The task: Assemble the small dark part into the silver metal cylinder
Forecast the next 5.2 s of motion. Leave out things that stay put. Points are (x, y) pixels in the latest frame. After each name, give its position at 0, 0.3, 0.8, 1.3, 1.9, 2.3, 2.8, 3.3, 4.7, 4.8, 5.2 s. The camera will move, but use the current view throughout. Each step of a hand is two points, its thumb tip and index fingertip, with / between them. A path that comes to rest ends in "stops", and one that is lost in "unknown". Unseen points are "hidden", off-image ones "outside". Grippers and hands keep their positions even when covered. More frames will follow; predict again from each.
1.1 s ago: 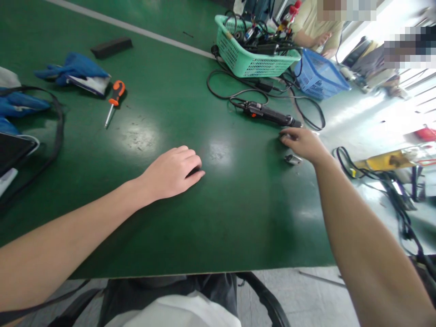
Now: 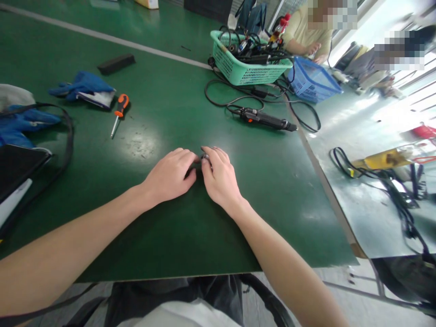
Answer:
long silver metal cylinder: (206, 158) (211, 159) (213, 155) stops
short silver cylinder with dark tip: (232, 167) (211, 169) (214, 160) (214, 162) (215, 160) (215, 165) (216, 171) (215, 174) (213, 176) stops
left hand: (193, 169)/(197, 167) (194, 170)/(197, 167) (195, 167)/(199, 165) (195, 168)/(197, 166) (199, 169)/(201, 164) (202, 176)/(211, 171) (201, 181)/(210, 179) (198, 179)/(208, 176) (200, 179)/(198, 181) stops
right hand: (207, 159)/(197, 149) (223, 157)/(212, 147) (220, 165)/(211, 150) (228, 165)/(218, 149) (217, 167)/(214, 160) (224, 162)/(214, 153) (224, 163)/(217, 150) (209, 182)/(205, 176) stops

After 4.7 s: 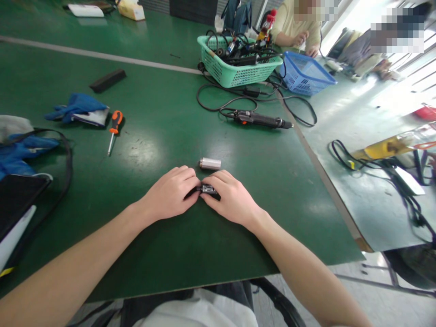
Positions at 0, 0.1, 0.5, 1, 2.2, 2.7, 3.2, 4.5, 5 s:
long silver metal cylinder: (211, 163) (211, 163) (211, 163) (211, 163) (211, 163) (211, 163) (211, 163) (211, 166) (211, 183)
short silver cylinder with dark tip: (208, 189) (208, 189) (209, 190) (209, 188) (210, 188) (210, 188) hidden (289, 162) (289, 162)
right hand: (205, 193)/(201, 189) (205, 192)/(202, 189) (205, 193)/(202, 189) (207, 192)/(202, 185) (209, 191)/(202, 186) (208, 192)/(201, 187) (221, 186)/(210, 185) (212, 173)/(209, 164) (206, 190)/(205, 181)

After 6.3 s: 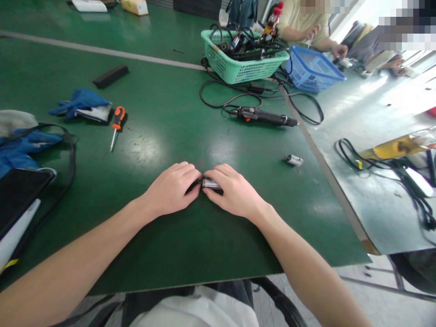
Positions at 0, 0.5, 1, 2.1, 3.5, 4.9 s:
long silver metal cylinder: (212, 183) (213, 184) (213, 184) (214, 183) (281, 136) (207, 169)
short silver cylinder with dark tip: (294, 160) (294, 160) (294, 160) (294, 160) (294, 160) (204, 192)
left hand: (198, 184)/(197, 185) (197, 182)/(197, 184) (197, 183)/(196, 185) (198, 184)/(196, 185) (203, 184)/(197, 183) (192, 176)/(197, 169)
right hand: (207, 189)/(203, 182) (208, 188)/(204, 182) (208, 188)/(204, 181) (208, 188)/(204, 181) (280, 138)/(274, 135) (218, 177)/(211, 171)

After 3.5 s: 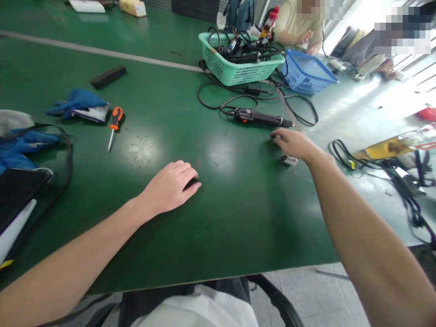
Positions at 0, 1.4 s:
long silver metal cylinder: (277, 137) (204, 168)
short silver cylinder with dark tip: (289, 161) (199, 190)
left hand: (200, 184)/(194, 183) (189, 176)/(194, 169)
right hand: (275, 139)/(270, 136) (215, 177)/(208, 171)

